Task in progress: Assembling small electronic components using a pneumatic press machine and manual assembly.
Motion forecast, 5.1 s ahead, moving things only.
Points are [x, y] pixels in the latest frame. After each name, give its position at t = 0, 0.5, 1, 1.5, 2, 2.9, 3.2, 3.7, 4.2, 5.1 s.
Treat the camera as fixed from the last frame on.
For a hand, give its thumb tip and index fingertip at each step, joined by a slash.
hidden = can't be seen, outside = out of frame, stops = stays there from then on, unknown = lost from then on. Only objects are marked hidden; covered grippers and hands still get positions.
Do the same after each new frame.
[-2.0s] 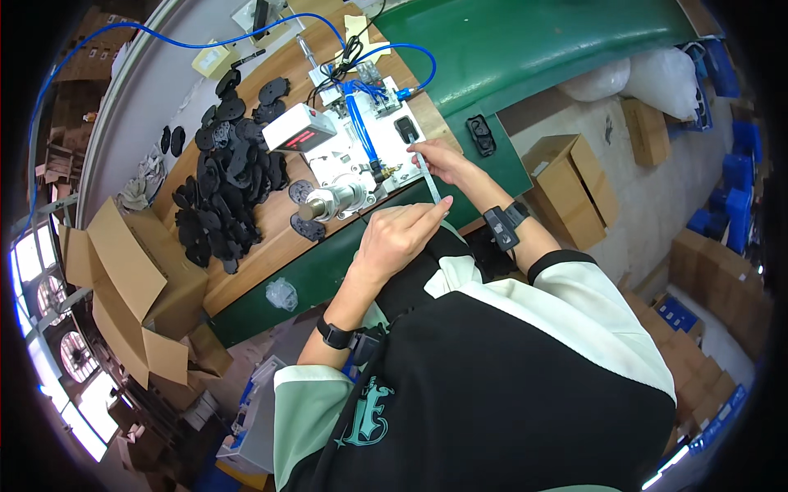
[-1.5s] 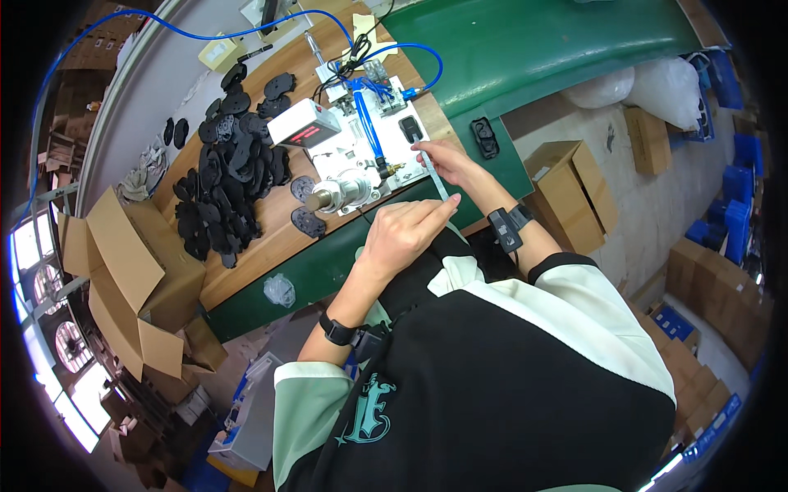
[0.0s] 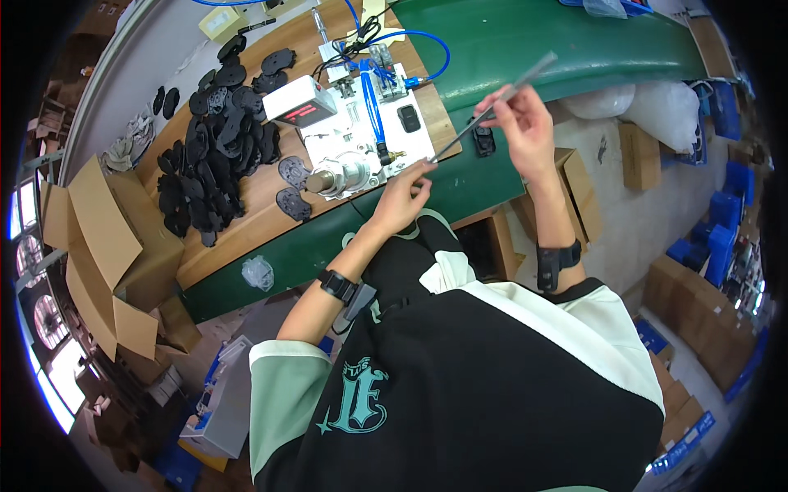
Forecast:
long silver strip of metal staples: [492, 108] [458, 145] [444, 151] [444, 148] [461, 154] [339, 280] [328, 304] [277, 301] [146, 238] [238, 168]
left hand: [429, 186]/[436, 167] [433, 155]/[429, 132] [426, 155]/[424, 134] [427, 156]/[424, 138] [394, 208]/[398, 207] [315, 336]/[306, 324] [330, 358]/[317, 348] [296, 301]/[294, 295] [133, 259]/[123, 232] [267, 164]/[256, 153]
right hand: [495, 103]/[490, 96] [462, 151]/[455, 142] [450, 157]/[441, 147] [451, 157]/[440, 142] [470, 145]/[467, 141] [377, 225]/[373, 234] [353, 243]/[349, 252] [351, 232]/[352, 249] [461, 187]/[482, 175] [462, 193]/[485, 180]

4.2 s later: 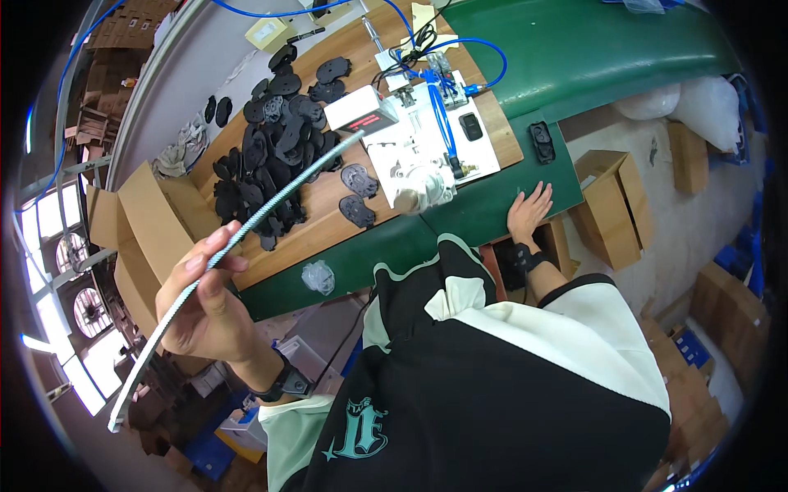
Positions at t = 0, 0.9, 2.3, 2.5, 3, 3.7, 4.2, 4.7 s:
long silver strip of metal staples: [219, 255] [312, 183] [409, 180] [410, 182] [412, 183] [412, 182] stops
left hand: [206, 276]/[194, 249] [341, 179]/[328, 168] [409, 187]/[423, 159] [410, 189]/[424, 160] [412, 187]/[426, 160] [413, 184]/[426, 159] [412, 179]/[425, 155] [414, 181]/[426, 151]

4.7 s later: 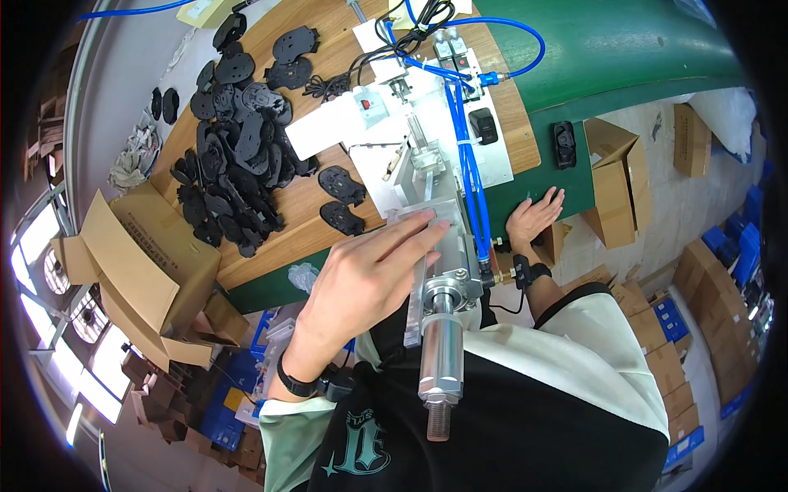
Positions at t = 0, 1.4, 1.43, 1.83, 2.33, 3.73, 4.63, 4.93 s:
long silver strip of metal staples: [420, 261] [424, 251] [425, 251] [413, 258] [426, 254] [263, 366] [308, 302] [321, 275]
left hand: [425, 262]/[444, 227] [423, 259]/[445, 233] [422, 259]/[444, 233] [416, 261]/[433, 239] [431, 263]/[444, 239] [205, 479]/[179, 433] [294, 322]/[295, 293] [312, 287]/[317, 269]

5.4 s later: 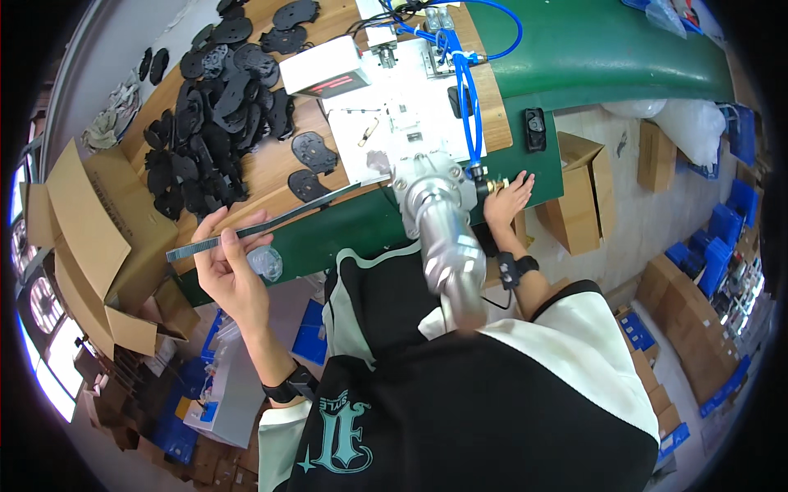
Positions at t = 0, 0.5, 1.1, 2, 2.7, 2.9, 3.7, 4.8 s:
long silver strip of metal staples: [261, 228] [374, 273] [478, 197] [486, 170] [488, 168] [489, 172] [403, 328] [372, 366]
left hand: [224, 229]/[228, 208] [375, 314]/[386, 309] [472, 250]/[509, 239] [497, 213]/[528, 194] [507, 214]/[530, 193] [508, 223]/[531, 204] [412, 281]/[430, 269] [378, 311]/[386, 286]
right hand: [501, 182]/[527, 170] [381, 201]/[367, 228] [459, 119]/[438, 124] [457, 108]/[436, 117] [457, 108]/[438, 116] [458, 111]/[441, 119] [416, 228]/[410, 244] [385, 363]/[366, 364]

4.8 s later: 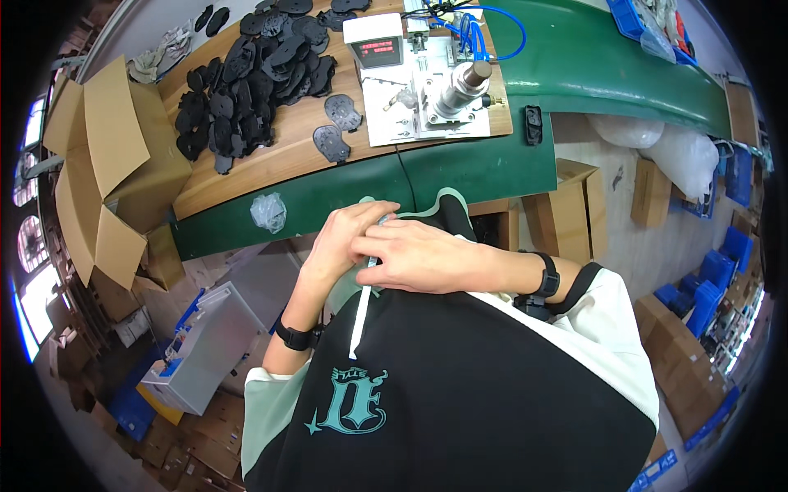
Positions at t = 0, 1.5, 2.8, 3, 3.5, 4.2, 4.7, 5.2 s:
long silver strip of metal staples: [367, 285] [319, 92] [409, 113] [414, 118] [426, 107] [432, 104] [439, 92] [440, 88]
left hand: [383, 232]/[395, 206] [411, 85]/[421, 71] [433, 102]/[445, 89] [432, 101]/[446, 94] [442, 99]/[444, 91] [445, 99]/[446, 91] [442, 99]/[455, 81] [430, 97]/[447, 80]
right hand: [381, 281]/[363, 275] [507, 181]/[508, 174] stops

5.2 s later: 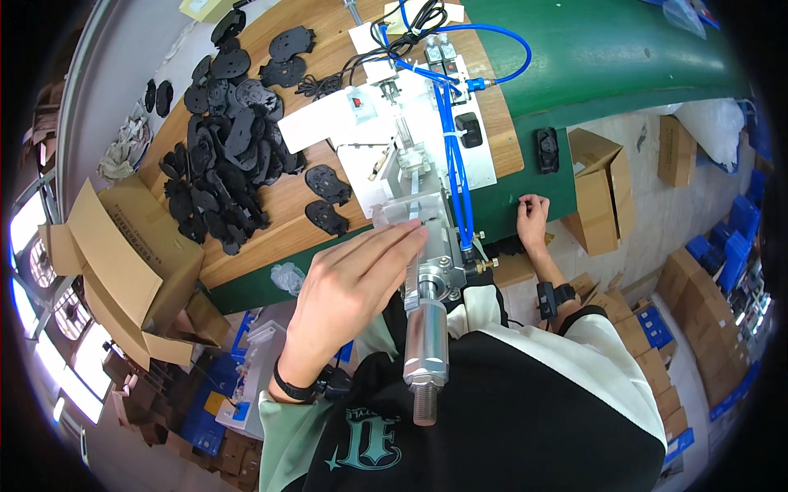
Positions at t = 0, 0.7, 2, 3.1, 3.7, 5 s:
long silver strip of metal staples: [412, 248] [412, 245] [218, 425] [307, 352] [339, 327] [341, 297]
left hand: [403, 263]/[420, 236] [401, 256]/[416, 226] [219, 439]/[193, 422] [315, 347]/[305, 349] [344, 325]/[332, 324] [325, 327]/[321, 319]
right hand: [523, 203]/[522, 199] [522, 200]/[522, 197] [450, 60]/[464, 56] [467, 38]/[481, 40] [478, 26]/[490, 32] [481, 39]/[480, 36]

